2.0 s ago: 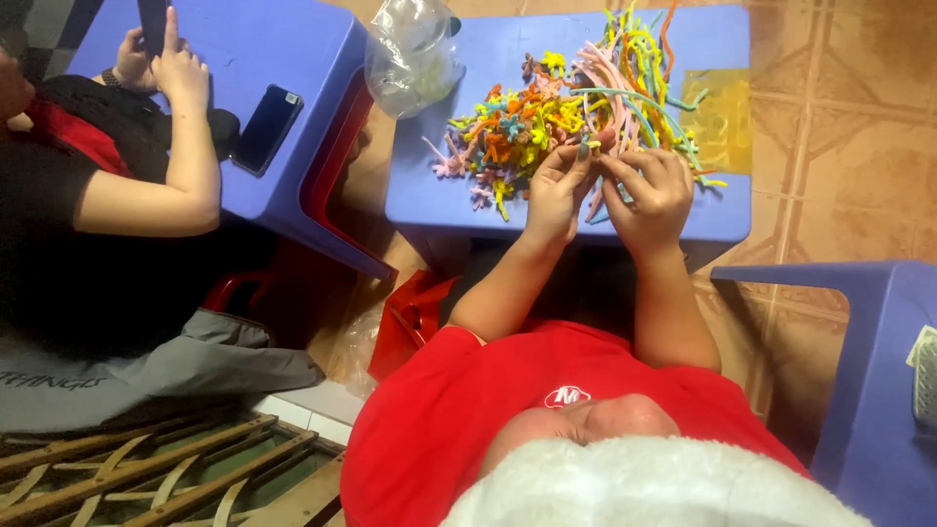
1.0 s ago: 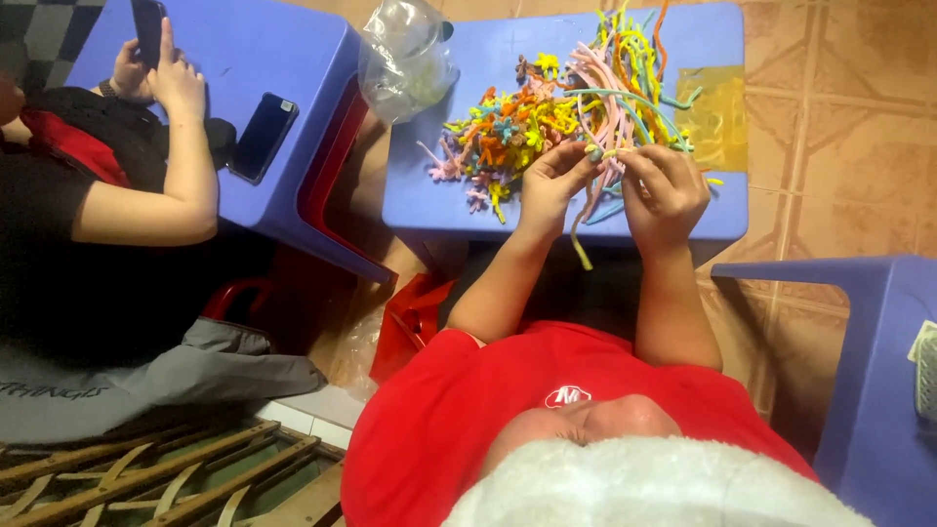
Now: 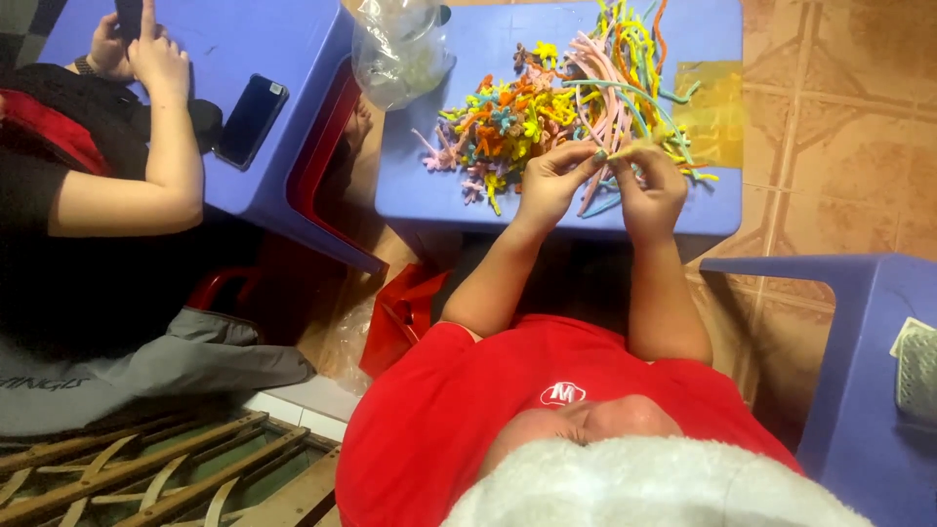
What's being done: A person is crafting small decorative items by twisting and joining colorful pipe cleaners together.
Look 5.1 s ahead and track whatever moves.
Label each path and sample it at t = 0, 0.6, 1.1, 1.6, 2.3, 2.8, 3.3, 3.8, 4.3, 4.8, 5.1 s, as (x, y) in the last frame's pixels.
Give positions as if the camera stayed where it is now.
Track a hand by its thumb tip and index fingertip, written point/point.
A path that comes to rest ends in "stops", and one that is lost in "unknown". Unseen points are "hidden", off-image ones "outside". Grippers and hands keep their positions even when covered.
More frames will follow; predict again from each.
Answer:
pale yellow pipe cleaner: (616, 152) (625, 157) (626, 172) (611, 163) (584, 162) (627, 163) (628, 163) (618, 166) (621, 179) (617, 187) (607, 157)
left hand: (605, 158)/(603, 148) (610, 168)/(611, 164) (609, 176)/(613, 167) (600, 156)/(604, 148) (587, 147)/(568, 115) (605, 155)/(595, 116) (599, 168)/(598, 151) (605, 176)/(613, 171) (608, 177)/(615, 158) (610, 187)/(617, 179) (596, 148)/(607, 142)
right hand: (605, 155)/(609, 157) (626, 161)/(624, 159) (624, 156)/(624, 163) (607, 159)/(612, 155) (594, 156)/(592, 152) (602, 155)/(602, 158) (611, 177)/(617, 170) (617, 155)/(664, 120) (629, 157)/(629, 174) (628, 161)/(636, 164) (600, 163)/(609, 158)

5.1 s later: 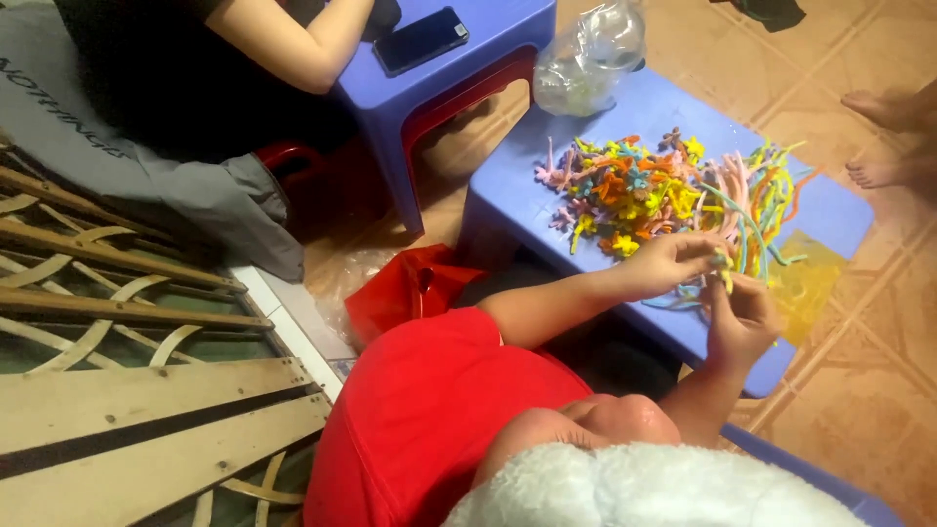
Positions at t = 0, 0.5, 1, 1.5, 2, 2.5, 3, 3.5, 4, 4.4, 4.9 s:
pale yellow pipe cleaner: (725, 272) (728, 260) (719, 258) (751, 286) (745, 294) (723, 290) (706, 254) (705, 261) (729, 271) (727, 279) (724, 293)
left hand: (722, 260)/(732, 261) (717, 247)/(722, 237) (715, 256)/(729, 225) (718, 268)/(740, 246) (721, 285)/(730, 275) (713, 287)/(717, 289) (699, 240)/(701, 231) (705, 252)/(711, 209) (702, 243)/(716, 238) (705, 265)/(712, 253) (708, 284)/(715, 274)
right hand: (714, 274)/(726, 274) (734, 271)/(756, 268) (731, 265)/(723, 267) (729, 271)/(727, 265) (746, 276)/(741, 283) (736, 280)/(735, 283) (696, 263)/(707, 262) (708, 260)/(710, 262) (722, 269)/(721, 275) (722, 275)/(739, 264) (729, 277)/(734, 283)

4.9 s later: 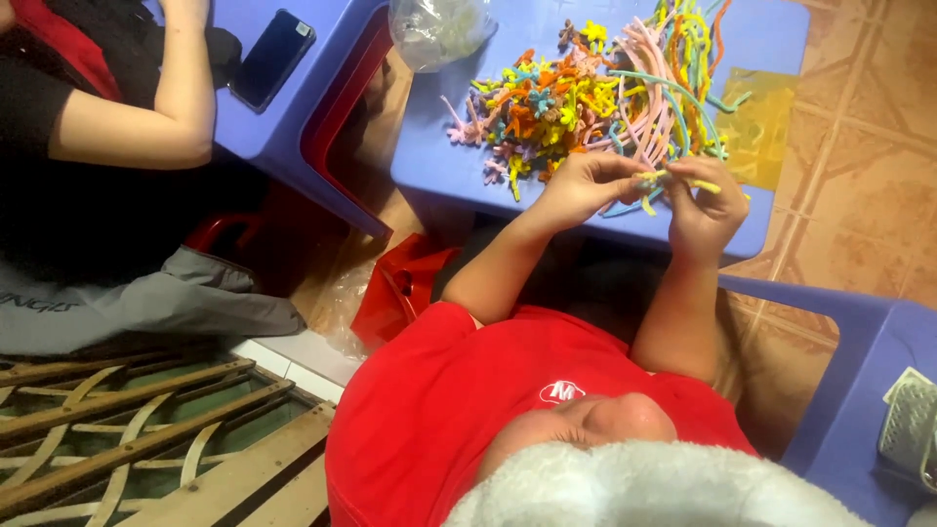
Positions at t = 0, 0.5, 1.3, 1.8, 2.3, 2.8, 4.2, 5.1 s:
pale yellow pipe cleaner: (666, 181) (638, 161) (628, 154) (646, 153) (634, 158) (637, 165) stops
left hand: (647, 180)/(651, 166) (639, 156)/(644, 146) (635, 156)/(620, 100) (645, 167)/(639, 126) (630, 156)/(634, 149) (631, 153)/(634, 145) (636, 164)/(640, 150) (642, 180)/(647, 159)
right hand: (664, 164)/(672, 168) (635, 166)/(645, 164) (629, 159)/(633, 162) (645, 157)/(642, 152) (642, 160)/(639, 161) (627, 180)/(644, 161) (648, 168)/(649, 163) (648, 172)/(664, 149)

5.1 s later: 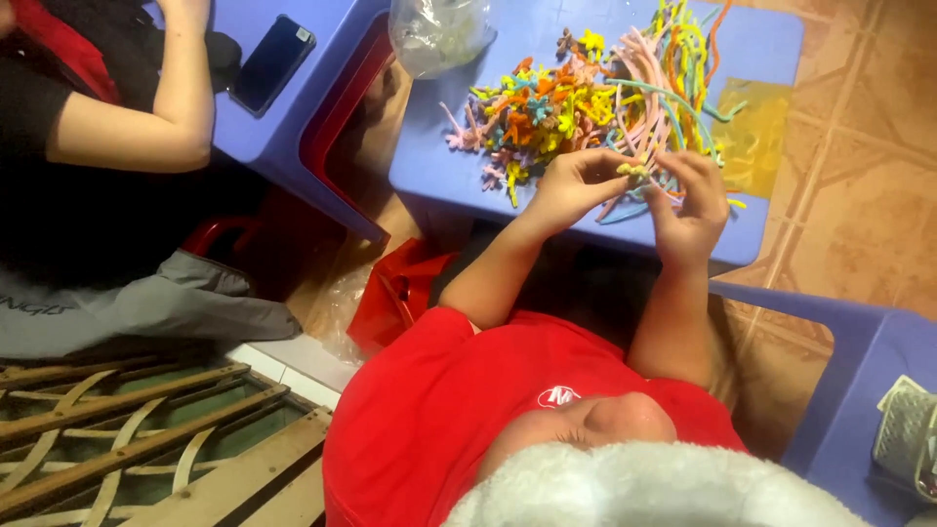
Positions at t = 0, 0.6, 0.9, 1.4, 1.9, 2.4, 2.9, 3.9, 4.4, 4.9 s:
pale yellow pipe cleaner: (634, 173) (640, 166) (642, 164) (623, 147) (618, 120) stops
bright yellow pipe cleaner: hidden hidden hidden hidden hidden hidden hidden hidden (694, 163) (695, 186)
left hand: (639, 187)/(643, 166) (632, 174)/(642, 158) (622, 166)/(638, 157) (623, 158)/(629, 143) (585, 139)/(573, 85) (596, 148)/(603, 120) (577, 141)/(581, 110) (572, 135)/(576, 111) (624, 172)/(625, 142) (620, 191)/(626, 194)
right hand: (645, 179)/(661, 157) (662, 165)/(652, 163) (639, 168)/(656, 161) (653, 165)/(655, 136) (639, 131)/(638, 117) (680, 144)/(690, 115) (704, 160)/(712, 133) (707, 86)/(708, 89) (660, 146)/(655, 148) (665, 172)/(661, 174)

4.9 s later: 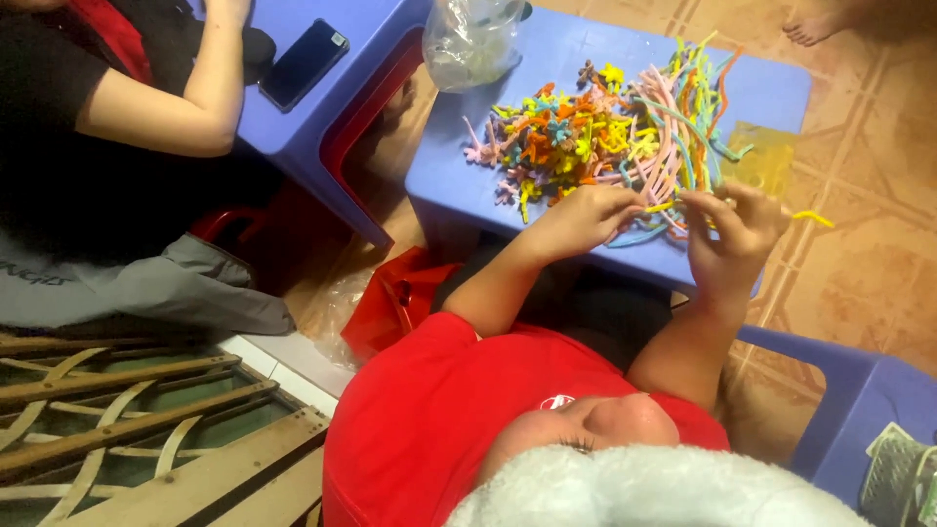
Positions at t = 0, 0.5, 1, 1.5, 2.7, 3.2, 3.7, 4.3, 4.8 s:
bright yellow pipe cleaner: (717, 208) (695, 216) (671, 189) (628, 179) (632, 193) (659, 197) (696, 158) (655, 207) (654, 194)
left hand: (642, 207)/(647, 211) (641, 209)/(648, 211) (641, 183)/(651, 185) (629, 158)/(636, 160) (631, 171)/(633, 168) (640, 180)/(645, 178) (634, 183)/(637, 178) (635, 211)/(639, 215) (639, 182)/(647, 178)
right hand: (689, 193)/(686, 193) (676, 195)/(670, 199) (668, 181)/(672, 183) (617, 202)/(628, 184) (648, 179)/(639, 189) (639, 184)/(644, 190) (647, 197)/(651, 193) stops

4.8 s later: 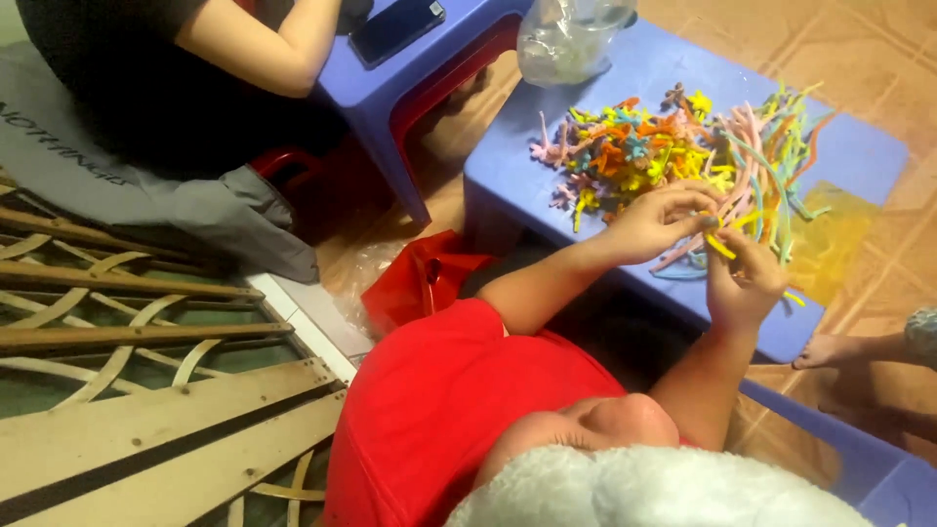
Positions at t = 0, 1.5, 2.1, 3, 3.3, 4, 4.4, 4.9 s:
bright yellow pipe cleaner: (723, 234) (712, 227) (747, 266) (738, 231) (716, 234) (702, 217) (686, 241) (692, 237)
left hand: (712, 219)/(720, 216) (713, 215)/(720, 186) (711, 232)/(721, 220) (709, 231)/(708, 237) (710, 227)/(717, 221) (707, 201)/(704, 193) (716, 223)/(717, 202) (712, 220)/(722, 193)
right hand: (713, 233)/(720, 231) (710, 226)/(707, 227) (705, 230)/(710, 229) (737, 218)/(812, 246) (719, 226)/(723, 227) (694, 227)/(713, 220) (729, 227)/(717, 225) (709, 226)/(719, 221)

